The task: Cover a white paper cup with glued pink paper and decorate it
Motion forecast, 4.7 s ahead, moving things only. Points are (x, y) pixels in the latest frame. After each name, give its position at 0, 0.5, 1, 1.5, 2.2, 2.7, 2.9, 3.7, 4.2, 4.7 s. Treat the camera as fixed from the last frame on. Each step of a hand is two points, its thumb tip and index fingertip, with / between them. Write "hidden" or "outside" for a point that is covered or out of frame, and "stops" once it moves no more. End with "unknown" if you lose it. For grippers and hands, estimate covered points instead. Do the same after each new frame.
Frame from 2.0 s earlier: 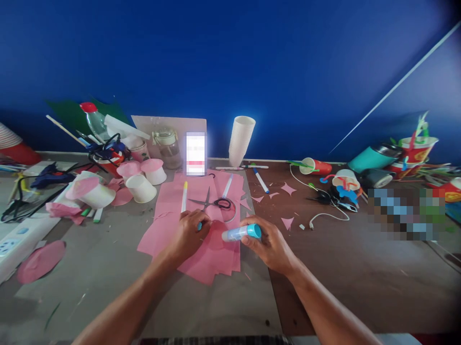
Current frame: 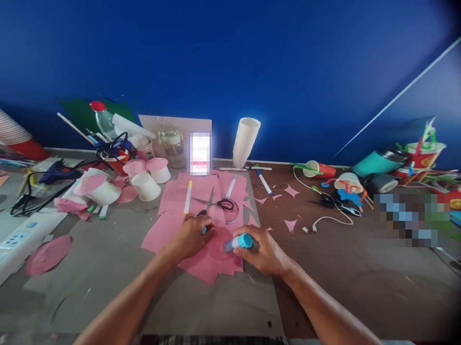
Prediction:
blue glue stick: (238, 242) (227, 254) (219, 256) (246, 231) (242, 230) (240, 234) (239, 234) (227, 240) (244, 231) (235, 241)
blue glue stick cap: (204, 230) (205, 234) (204, 233) (198, 220) (200, 225) (203, 228) (202, 227) (204, 228) (198, 222) (203, 231)
pink paper circle: (220, 241) (218, 243) (217, 241) (214, 226) (225, 227) (221, 237) (220, 237) (220, 236) (215, 229) (219, 239)
left hand: (212, 229)/(213, 234) (210, 234)/(209, 239) (210, 233)/(208, 240) (209, 217)/(206, 225) (217, 226)/(213, 228) (214, 226)/(212, 233) (210, 227)/(210, 234) (213, 226)/(209, 235) (209, 222)/(204, 229) (210, 229)/(206, 236)
right hand: (233, 248)/(233, 242) (224, 262)/(222, 254) (213, 268)/(211, 255) (257, 234)/(246, 228) (242, 230)/(241, 225) (236, 234)/(236, 231) (234, 236)/(235, 232) (222, 246)/(221, 239) (244, 235)/(243, 228) (230, 246)/(229, 239)

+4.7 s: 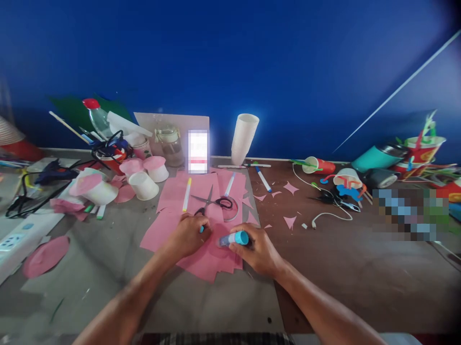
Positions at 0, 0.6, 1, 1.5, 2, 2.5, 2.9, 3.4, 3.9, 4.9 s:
blue glue stick: (234, 239) (235, 232) (227, 241) (233, 240) (239, 236) (237, 241) (225, 251) (241, 235) (230, 247) (238, 242)
right hand: (229, 244)/(228, 237) (235, 236)/(234, 229) (222, 248)/(221, 239) (232, 244)/(231, 237) (240, 237)/(241, 232) (234, 244)/(234, 238) (221, 260)/(218, 251) (243, 240)/(240, 231) (226, 254)/(224, 246) (236, 249)/(233, 240)

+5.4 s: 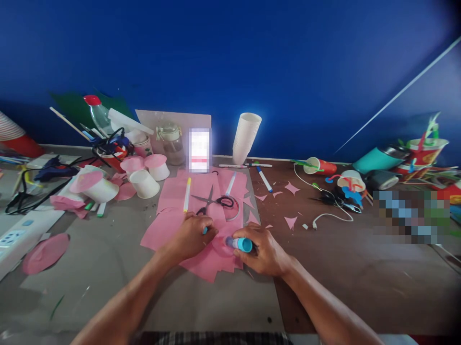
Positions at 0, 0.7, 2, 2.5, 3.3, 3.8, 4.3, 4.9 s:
blue glue stick: (238, 243) (257, 207) (254, 208) (244, 217) (239, 216) (222, 230) (222, 232) (221, 234)
blue glue stick cap: (205, 230) (198, 219) (186, 206) (199, 210) (202, 219) (203, 230) stops
pink paper circle: (223, 241) (219, 227) (208, 226) stops
left hand: (214, 228)/(208, 237) (208, 213)/(202, 223) (192, 198)/(191, 196) (197, 211)/(201, 199) (214, 227)/(215, 213) (226, 240)/(228, 230) (226, 239)/(225, 230) (227, 243)/(226, 231)
right hand: (234, 249)/(232, 243) (275, 207)/(266, 206) (273, 209)/(261, 205) (267, 228)/(251, 214) (258, 226)/(243, 214) (243, 227)/(228, 244) (225, 247)/(229, 237) (227, 256)/(228, 247)

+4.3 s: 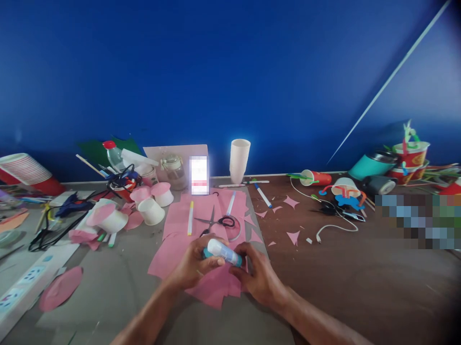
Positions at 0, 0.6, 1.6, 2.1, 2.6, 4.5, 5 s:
blue glue stick: (225, 253) (224, 256) (225, 255) (224, 255) (224, 251) (258, 225) (258, 225)
blue glue stick cap: (206, 252) (206, 254) (210, 255) (202, 232) (209, 237) (246, 216) (246, 216)
left hand: (227, 259)/(226, 250) (227, 264)/(227, 252) (227, 266)/(228, 249) (199, 229)/(204, 218) (207, 237)/(213, 226) (157, 210)/(141, 205) (160, 209)/(143, 203)
right hand: (228, 269)/(233, 258) (230, 278)/(232, 268) (231, 269)/(226, 262) (229, 271)/(221, 263) (228, 264)/(224, 262) (245, 244)/(237, 238) (213, 273)/(200, 269)

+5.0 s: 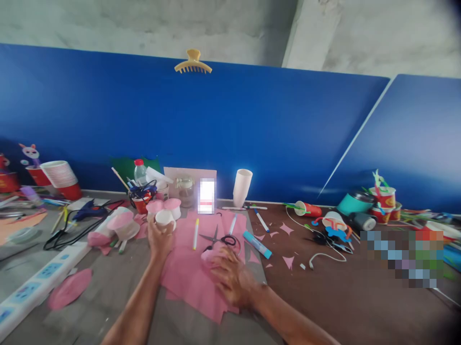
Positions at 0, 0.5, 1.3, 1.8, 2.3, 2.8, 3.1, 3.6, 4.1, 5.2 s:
pink paper circle: (212, 255) (227, 239) (224, 248) (225, 250) (228, 250) (228, 249) (229, 247) (227, 254) stops
white paper cup: (165, 221) (215, 243) (227, 262) stops
left hand: (172, 221)/(158, 214) (215, 249)/(213, 231) (225, 262)/(216, 230) (227, 264)/(219, 231) (229, 268)/(220, 232) (229, 268)/(221, 232) (230, 267)/(220, 232) (232, 270)/(221, 232) (231, 270)/(220, 231) (228, 265)/(218, 232)
right hand: (217, 285)/(206, 279) (241, 231)/(235, 230) (228, 244)/(225, 238) (227, 244)/(225, 240) (229, 242)/(226, 243) (229, 240)/(224, 239) (231, 238)/(228, 237) (228, 245)/(224, 244) (230, 248)/(227, 232) (231, 249)/(228, 229)

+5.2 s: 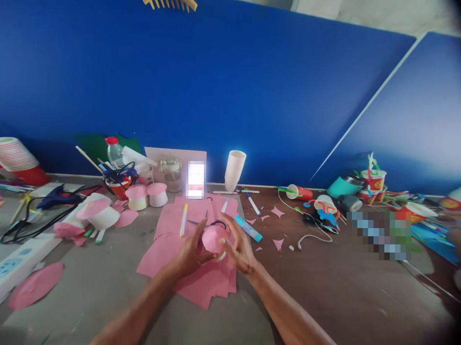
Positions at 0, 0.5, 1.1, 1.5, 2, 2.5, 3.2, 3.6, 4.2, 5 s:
pink paper circle: (214, 239) (213, 238) (215, 241) (214, 243) (220, 232) (227, 226) (230, 239) (229, 235) stops
white paper cup: (217, 254) (216, 254) (214, 256) (213, 253) (211, 249) (213, 239) (218, 248) stops
right hand: (219, 238)/(217, 216) (224, 233)/(215, 218) (210, 247)/(209, 224) (207, 251)/(208, 226) (216, 234)/(214, 224) unknown

